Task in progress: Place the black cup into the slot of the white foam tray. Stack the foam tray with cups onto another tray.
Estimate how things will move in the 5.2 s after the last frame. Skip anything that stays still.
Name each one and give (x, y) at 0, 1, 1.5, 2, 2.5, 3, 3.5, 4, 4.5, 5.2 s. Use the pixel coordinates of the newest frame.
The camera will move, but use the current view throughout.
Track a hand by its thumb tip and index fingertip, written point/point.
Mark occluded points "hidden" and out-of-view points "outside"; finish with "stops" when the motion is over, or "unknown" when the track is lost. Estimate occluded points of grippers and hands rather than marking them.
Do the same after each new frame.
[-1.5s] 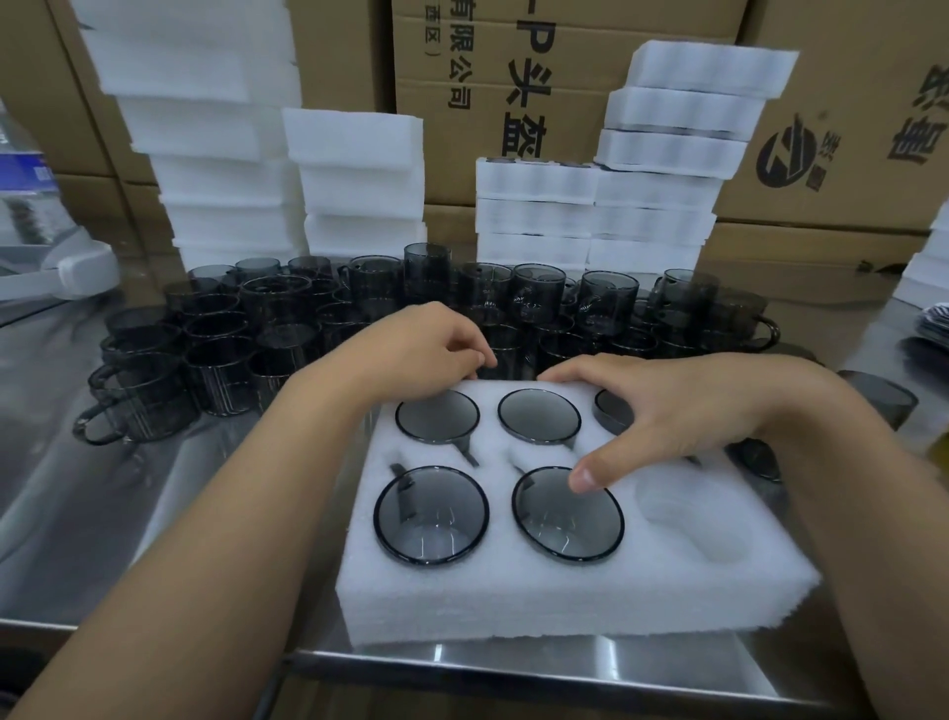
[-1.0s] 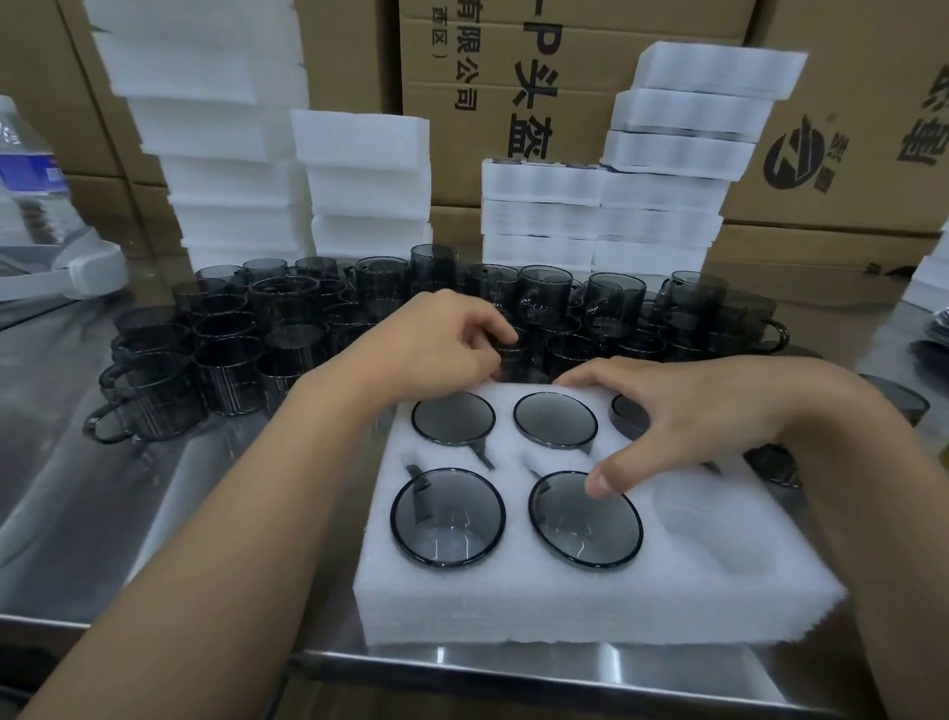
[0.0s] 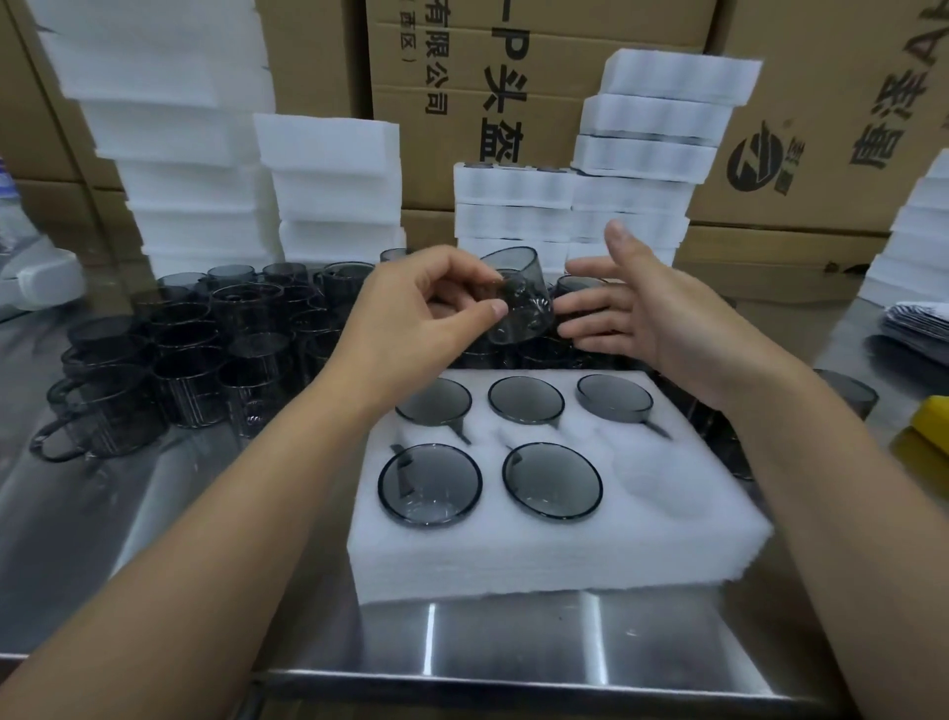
white foam tray: (552, 475) (552, 475) (552, 475) (552, 475) (552, 475) (552, 475) (552, 475) (552, 475) (552, 475) (586, 398)
black glass cup: (516, 294) (538, 303) (539, 316) (549, 299) (550, 312) (621, 380) (682, 460) (666, 487) (693, 454) (757, 374)
left hand: (503, 306)/(503, 284) (507, 325)/(518, 251) (494, 328)/(521, 274) (506, 354)/(523, 255) (529, 339)/(527, 265) (566, 387)/(566, 280) (567, 382)/(565, 278) (545, 356)/(552, 305) (528, 360)/(551, 338) (457, 527)/(548, 405)
right hand: (597, 224)/(561, 271) (553, 320)/(535, 286) (534, 345)/(530, 256) (564, 289)/(560, 285) (556, 315)/(541, 272) (609, 370)/(600, 341) (697, 488)/(661, 404) (561, 371)/(547, 325) (547, 401)/(539, 359) (724, 534)/(645, 433)

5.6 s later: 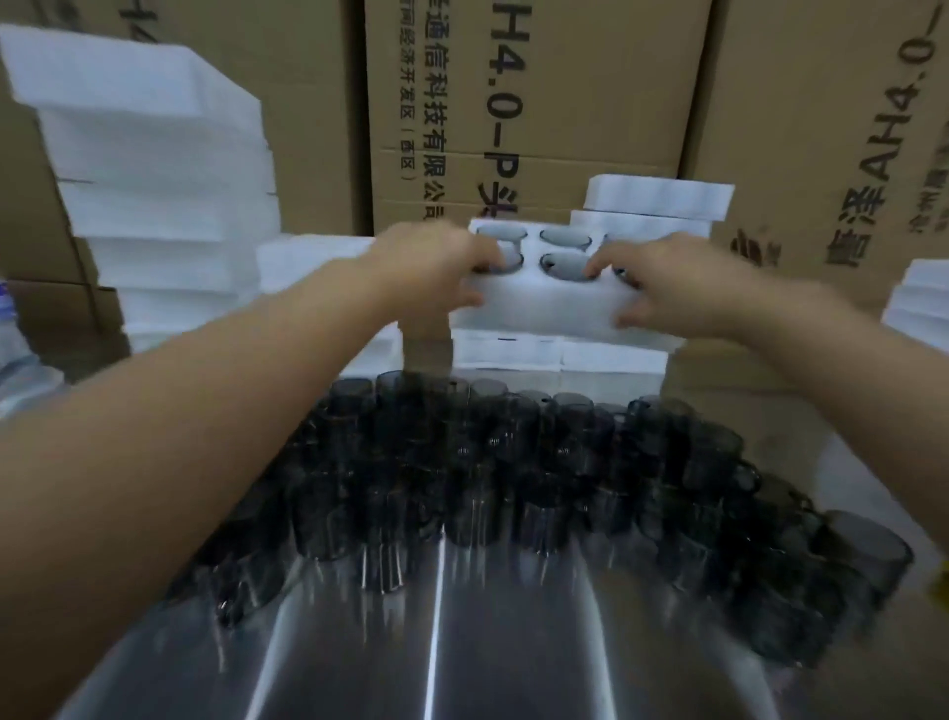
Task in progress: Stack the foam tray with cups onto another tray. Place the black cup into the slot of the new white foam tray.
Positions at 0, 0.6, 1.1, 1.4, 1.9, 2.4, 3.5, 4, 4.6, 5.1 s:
white foam tray: (560, 276) (518, 341) (515, 356) (512, 365) stops
white foam tray: (311, 261) (311, 261) (311, 261) (311, 261) (311, 261) (348, 207) (579, 715) (542, 712) outside outside
black glass cup: (646, 479) (580, 392) (558, 362) stops
left hand: (480, 294)/(513, 263) (469, 353)/(470, 348) (459, 371)/(467, 367) (463, 373)/(467, 370) (406, 268)/(421, 248) (365, 251)/(339, 228) outside (498, 512)/(506, 522) (487, 540)/(505, 541) (413, 506)/(408, 523)
right hand: (612, 309)/(582, 270) (556, 367)/(537, 351) (552, 388)/(530, 370) (553, 375)/(528, 368) (558, 322)/(554, 330) (623, 365)/(613, 376) (648, 705)/(637, 599) (538, 588)/(523, 526) (557, 566)/(532, 575) (573, 564)/(545, 574)

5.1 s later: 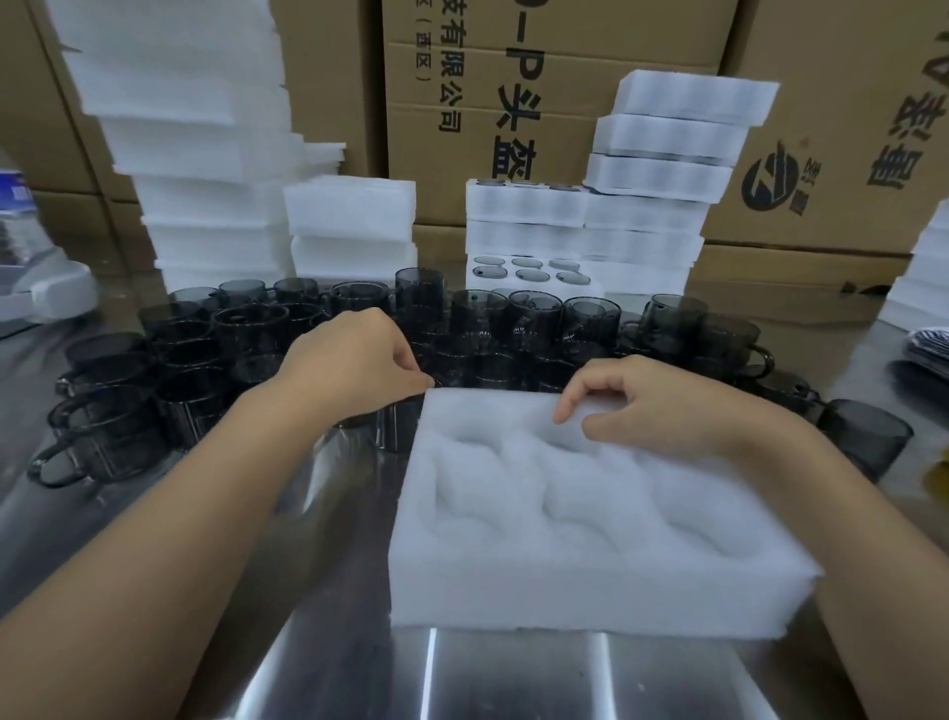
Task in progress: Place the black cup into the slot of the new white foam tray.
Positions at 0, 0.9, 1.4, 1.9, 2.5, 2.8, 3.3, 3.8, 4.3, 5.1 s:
white foam tray: (586, 505) (549, 483) stops
black glass cup: hidden (435, 288) (557, 326) (550, 331) (534, 330) (519, 326) (474, 350) (466, 374) (445, 389) (445, 395)
left hand: (430, 373)/(426, 388) (436, 292)/(440, 302) (518, 352)/(526, 346) (532, 363)/(510, 301) (541, 395)/(544, 277) (544, 378)/(531, 294) (516, 352)/(482, 317) (511, 369)/(458, 344) (507, 394)/(461, 375) (464, 409)/(471, 372)
right hand: (581, 423)/(554, 426) (573, 411)/(547, 415) (595, 279)/(557, 281) (549, 322)/(543, 316) (527, 365)/(534, 280) (538, 348)/(523, 294) (559, 319)/(520, 321) (526, 345)/(506, 364) (468, 370)/(464, 381) (470, 413)/(458, 397)

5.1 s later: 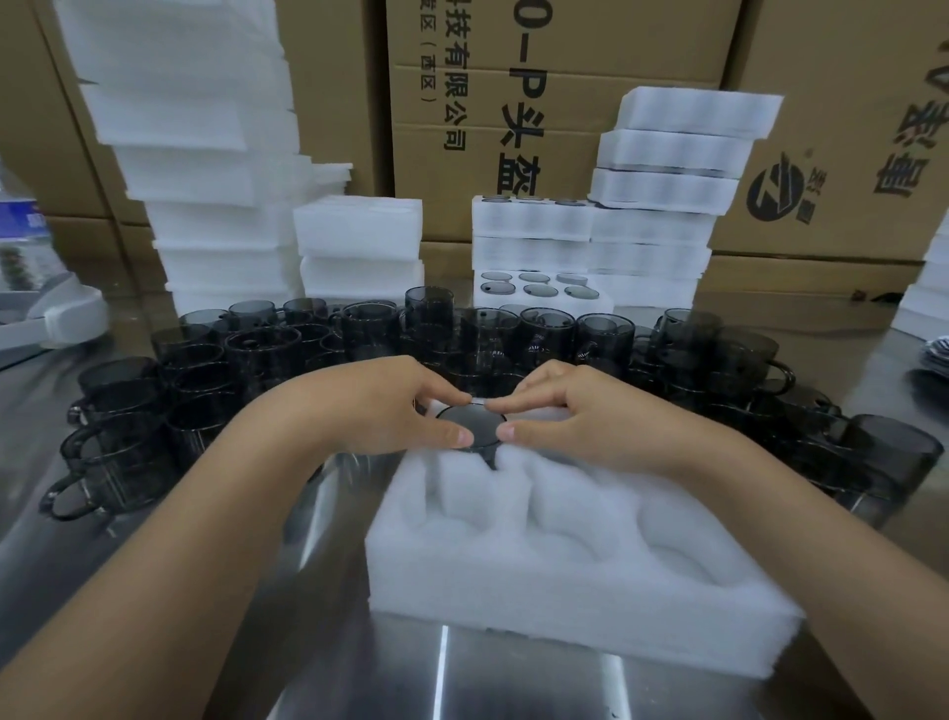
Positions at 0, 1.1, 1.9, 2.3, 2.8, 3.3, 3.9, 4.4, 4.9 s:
black glass cup: (603, 341) (608, 344) (533, 345) (530, 351) (532, 351) (532, 370) (519, 348) (559, 365) (558, 402)
left hand: (480, 432)/(485, 393) (538, 414)/(542, 376) (498, 318)/(521, 340) (502, 316)/(524, 341) (510, 325)/(516, 338) (523, 402)/(509, 322) (490, 329)/(512, 327) (513, 341)/(523, 344) (523, 353)/(523, 378)
right hand: (486, 437)/(475, 422) (620, 350)/(626, 336) (534, 369)/(545, 316) (524, 372)/(543, 308) (546, 373)/(536, 305) (575, 393)/(535, 300) (546, 383)/(528, 306) (564, 371)/(560, 320) (555, 404)/(540, 350)

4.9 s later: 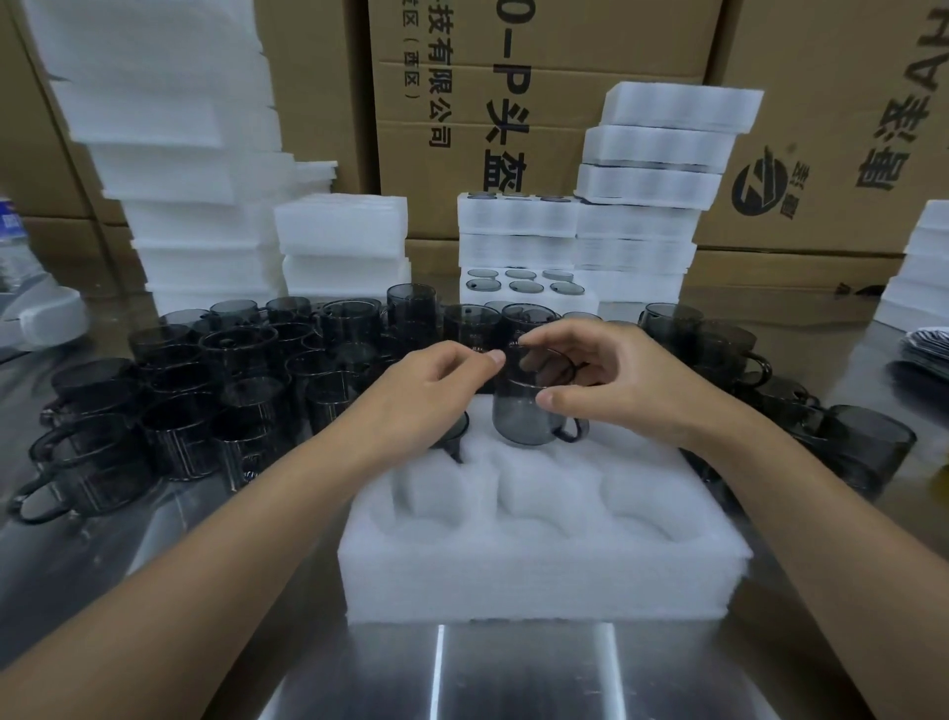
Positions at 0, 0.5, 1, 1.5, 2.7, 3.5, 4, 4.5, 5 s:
black glass cup: (531, 396) (523, 407) (525, 412) (525, 414) (523, 425) stops
black glass cup: (528, 318) (528, 318) (528, 318) (528, 318) (528, 318) (576, 299) (515, 318) (512, 323) (516, 326)
left hand: (498, 348)/(501, 373) (510, 391)/(512, 389) (515, 398)/(517, 388) (520, 407)/(535, 359) (517, 425)/(527, 395) (518, 383)/(521, 324) (469, 298)/(497, 321) (470, 306)/(497, 332) (494, 342)/(514, 332)
right hand: (531, 399)/(516, 345) (524, 427)/(503, 373) (531, 380)/(528, 387) (525, 376)/(524, 393) (546, 344)/(535, 286) (583, 319)/(583, 306) (542, 343)/(541, 328) (542, 340)/(535, 320) (555, 367)/(532, 289)

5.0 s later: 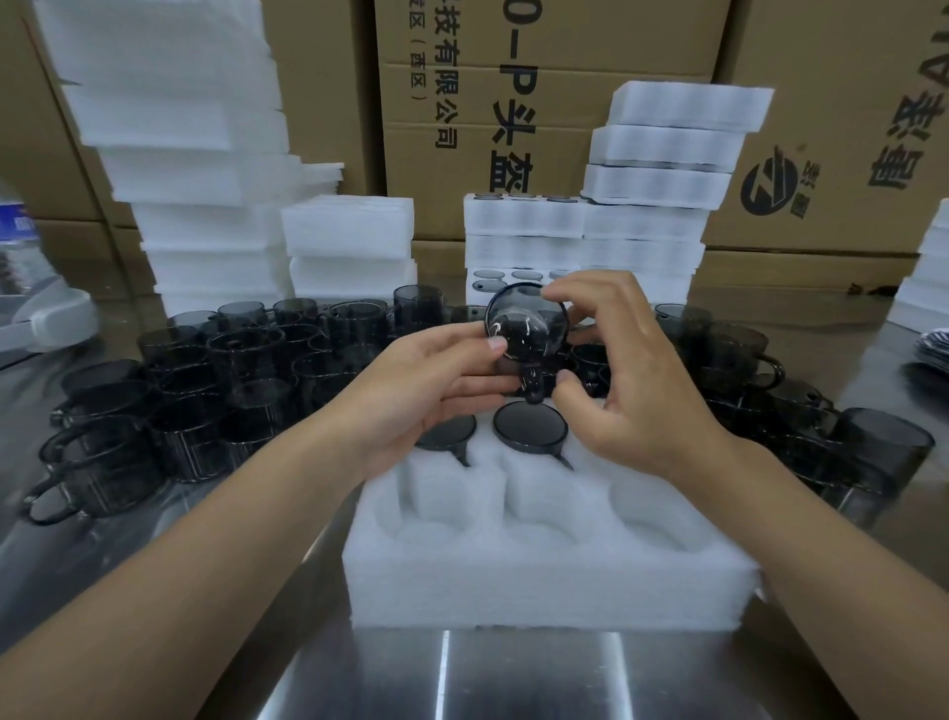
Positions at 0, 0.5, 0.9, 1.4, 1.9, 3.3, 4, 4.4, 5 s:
black glass cup: (526, 328) (522, 339) (534, 341) (577, 355) (630, 400) (619, 429) stops
black glass cup: (480, 327) (480, 327) (480, 327) (480, 327) (480, 327) (480, 327) (480, 327) (494, 322) (527, 346)
left hand: (502, 344)/(522, 334) (501, 360)/(519, 335) (518, 363)/(507, 344) (525, 356)/(511, 342) (533, 395)/(546, 383) (587, 471)/(603, 423) (480, 355)/(500, 366) (479, 353)/(499, 362) (470, 313)/(500, 331)
right hand: (564, 369)/(541, 290) (575, 364)/(540, 285) (566, 360)/(532, 298) (561, 367)/(556, 311) (622, 418)/(587, 364) (625, 420)/(646, 408) (522, 328)/(510, 295) (507, 340)/(512, 325) (547, 387)/(568, 367)

